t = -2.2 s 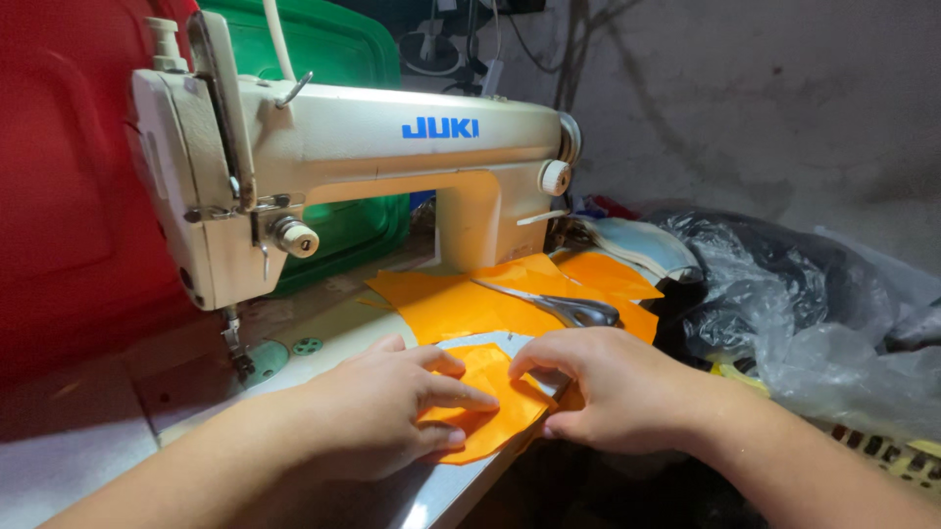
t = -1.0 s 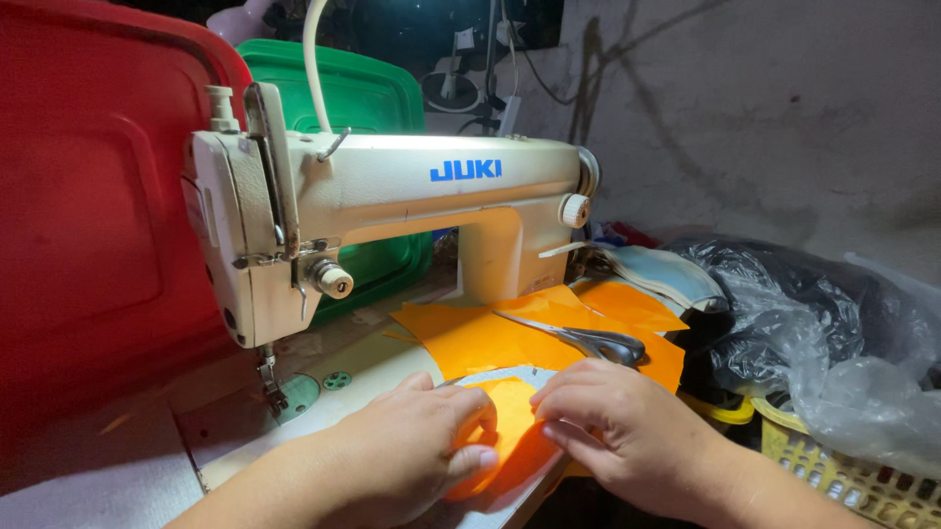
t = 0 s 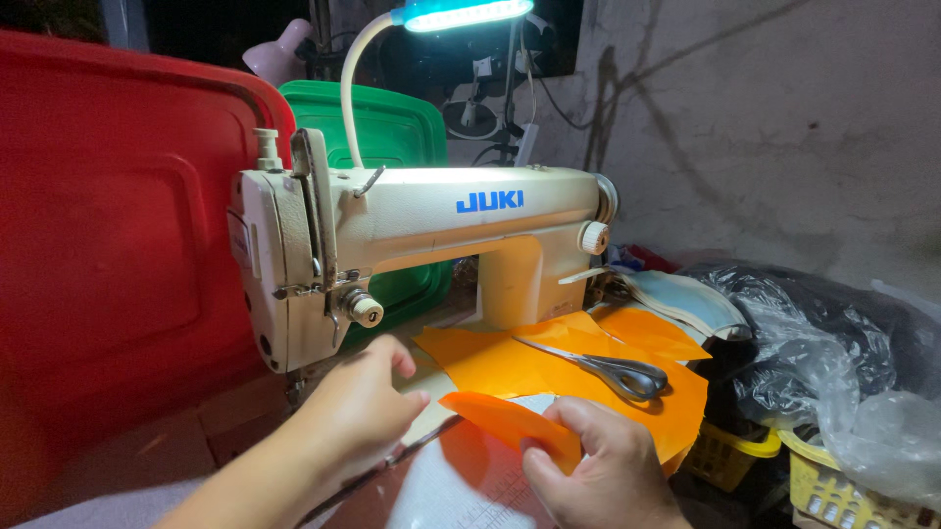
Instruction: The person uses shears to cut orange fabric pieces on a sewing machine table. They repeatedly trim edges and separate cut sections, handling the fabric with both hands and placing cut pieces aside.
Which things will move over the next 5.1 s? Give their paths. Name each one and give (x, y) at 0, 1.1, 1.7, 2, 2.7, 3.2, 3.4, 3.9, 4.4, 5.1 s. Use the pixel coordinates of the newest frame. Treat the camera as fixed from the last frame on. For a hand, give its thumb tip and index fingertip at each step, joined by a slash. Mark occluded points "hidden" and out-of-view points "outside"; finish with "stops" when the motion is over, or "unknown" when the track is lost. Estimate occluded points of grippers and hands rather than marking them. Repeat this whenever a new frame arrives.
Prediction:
rounded orange fabric piece: (512, 423) (476, 435) (479, 434) (479, 431) (481, 434) (481, 435) (484, 435) (486, 456) (488, 478) (501, 477)
left hand: (419, 403)/(397, 383) (451, 420)/(432, 331) (440, 397)/(441, 406) (439, 394)/(445, 408) (441, 382)/(443, 404) (443, 395)/(444, 405) (443, 418)/(437, 412) (445, 441)/(436, 464) (445, 485)/(438, 466) (433, 520)/(465, 507)
right hand: (535, 451)/(539, 422) (510, 369)/(498, 369) (512, 388)/(510, 386) (511, 381)/(507, 383) (509, 376)/(508, 380) (513, 377)/(510, 382) (510, 378)/(507, 382) (489, 402)/(491, 402) (471, 423)/(474, 422) (466, 422)/(470, 424)

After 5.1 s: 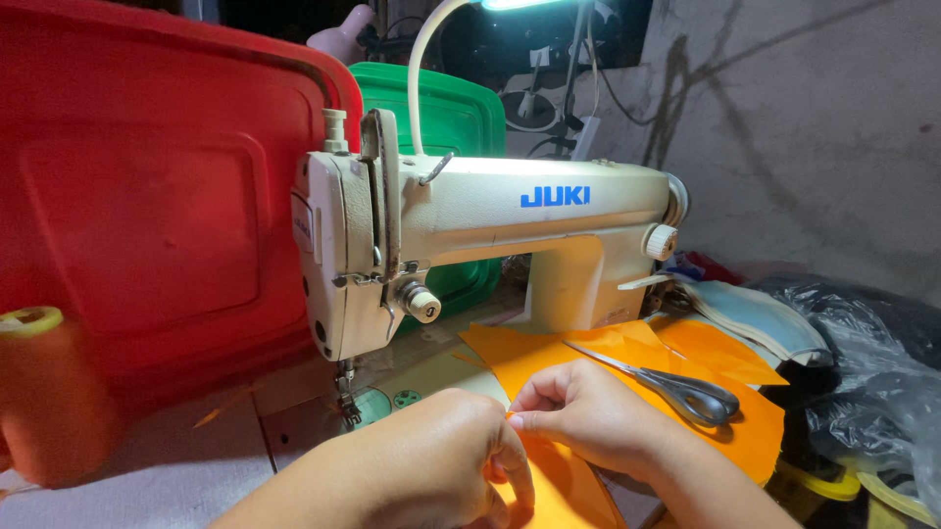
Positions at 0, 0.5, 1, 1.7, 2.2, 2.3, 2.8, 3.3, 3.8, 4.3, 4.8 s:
rounded orange fabric piece: (553, 485) (554, 475) (550, 476) (512, 472) (506, 471) (505, 472) (488, 472) (489, 476) (506, 475) (563, 485) (564, 485)
left hand: (486, 524)/(518, 513) (486, 510)/(522, 507) (494, 514)/(507, 491) (482, 444)/(486, 429) (447, 428)/(450, 421) (442, 425)/(452, 421) (437, 427)/(452, 432) (451, 439)/(454, 433) (480, 431)/(481, 422) (522, 516)/(545, 500) (525, 514)/(544, 505)
right hand: (514, 423)/(517, 426) (515, 412)/(513, 425) (553, 412)/(539, 403) (557, 472)/(545, 459) (561, 474)/(547, 456) (554, 468)/(543, 445) (512, 507)/(504, 472) (505, 510)/(498, 476) (536, 470)/(517, 440) (612, 474)/(595, 458) (611, 501)/(594, 486)

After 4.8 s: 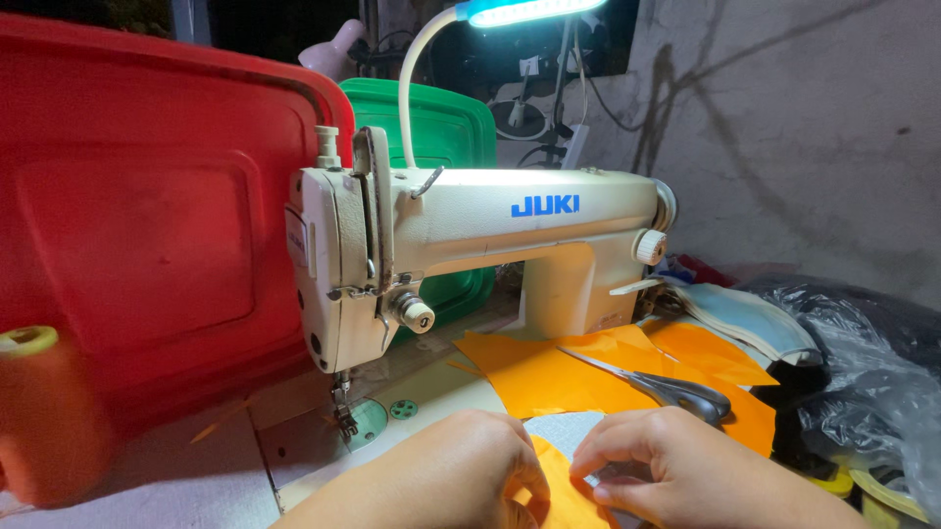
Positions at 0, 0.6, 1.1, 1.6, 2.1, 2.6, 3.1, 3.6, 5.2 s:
rounded orange fabric piece: (557, 491) (559, 492) (562, 495) (542, 488) (545, 492) (537, 492) (535, 490) (550, 491) (565, 509)
black-handled shears: (656, 386) (656, 386) (656, 386) (656, 386) (656, 386) (656, 386) (656, 386) (656, 386) (665, 356)
left hand: (519, 521)/(539, 512) (513, 525)/(534, 518) (518, 524)/(537, 514) (496, 520)/(511, 487) outside/(498, 512) (479, 524)/(506, 492) outside/(498, 494) outside/(530, 507) outside/(539, 501)
right hand: (605, 506)/(588, 491) (603, 499)/(583, 482) (596, 488)/(571, 475) (580, 501)/(571, 489) outside/(571, 482) outside/(570, 480) outside/(573, 484) (593, 491)/(572, 450) (691, 375)/(689, 361)

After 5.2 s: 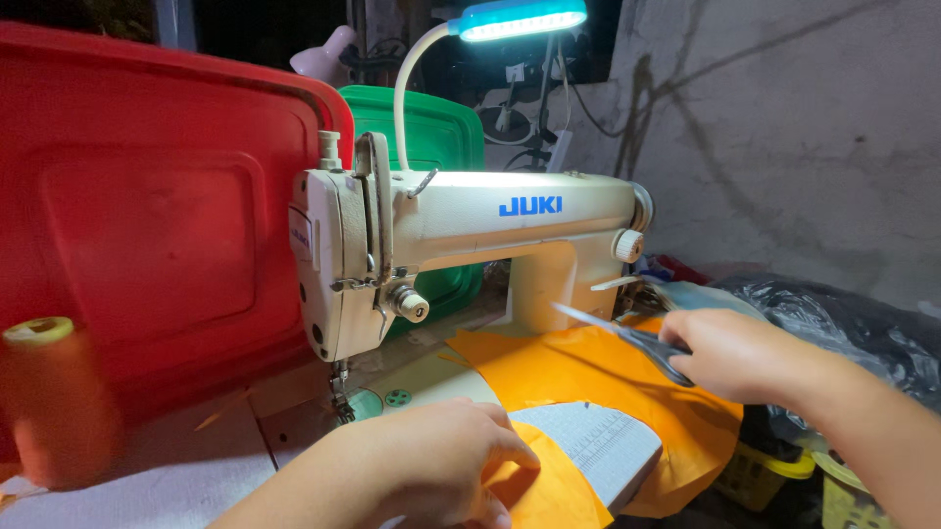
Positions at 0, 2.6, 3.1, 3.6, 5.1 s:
black-handled shears: (641, 341) hidden hidden outside (627, 526)
left hand: outside/(527, 480) (502, 523)/(527, 454) (500, 522)/(526, 455) (498, 522)/(522, 453) (492, 526)/(533, 470)

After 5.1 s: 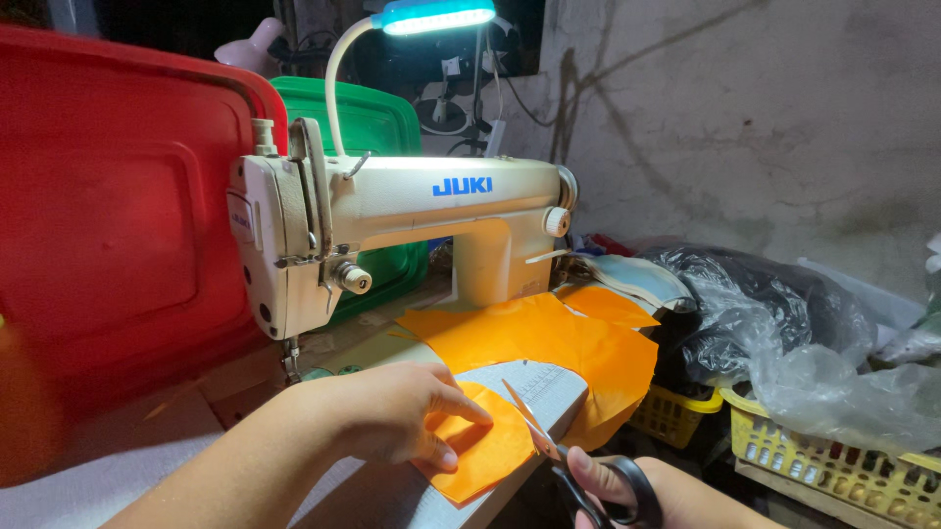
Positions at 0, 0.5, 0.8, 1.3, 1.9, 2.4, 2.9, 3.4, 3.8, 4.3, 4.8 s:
rounded orange fabric piece: (484, 444) (484, 444) (484, 444) (483, 443) (483, 443) (487, 432) (489, 415) (481, 405) (493, 360) (570, 318) (600, 291)
black-handled shears: (562, 458) (560, 460) (560, 458) (560, 459) (584, 392) (524, 332) stops
left hand: (445, 474)/(482, 425) (445, 476)/(483, 428) (444, 474)/(482, 427) (444, 473)/(482, 428) (445, 476)/(481, 429) (446, 476)/(460, 427) (451, 468)/(461, 427) (475, 388)/(483, 390) (463, 384)/(473, 380) (464, 415)/(473, 417) (452, 415)/(466, 414)
right hand: (577, 450)/(592, 518) (570, 457)/(596, 523) (573, 463)/(608, 528) (572, 470)/outside (576, 414)/(601, 456) (530, 373)/(550, 338) (543, 438)/(509, 421) (516, 396)/(510, 399) (535, 313)/(530, 330) (582, 275)/(583, 273) (620, 297)/(609, 282)

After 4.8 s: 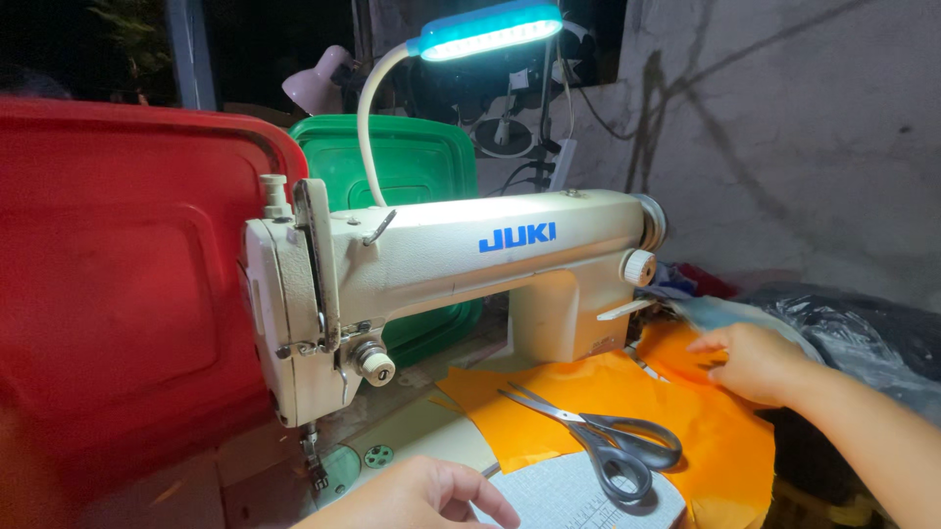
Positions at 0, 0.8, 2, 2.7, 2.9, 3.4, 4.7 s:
rounded orange fabric piece: (682, 351) (710, 384) stops
black-handled shears: (587, 428) (571, 445) (576, 402) stops
large orange fabric remnant: (603, 403) (562, 410) (534, 507) (498, 495) (496, 484) (494, 473) (467, 457)
left hand: outside/(506, 526) outside/(502, 473) (462, 528)/(486, 487) (447, 502)/(434, 481) outside/(500, 487) (438, 513)/(401, 457) outside/(398, 519)
right hand: (711, 361)/(695, 339) (597, 460)/(583, 434) (615, 417)/(600, 389) (544, 511)/(525, 471) (543, 514)/(522, 464) (554, 495)/(568, 493) (531, 525)/(510, 476)

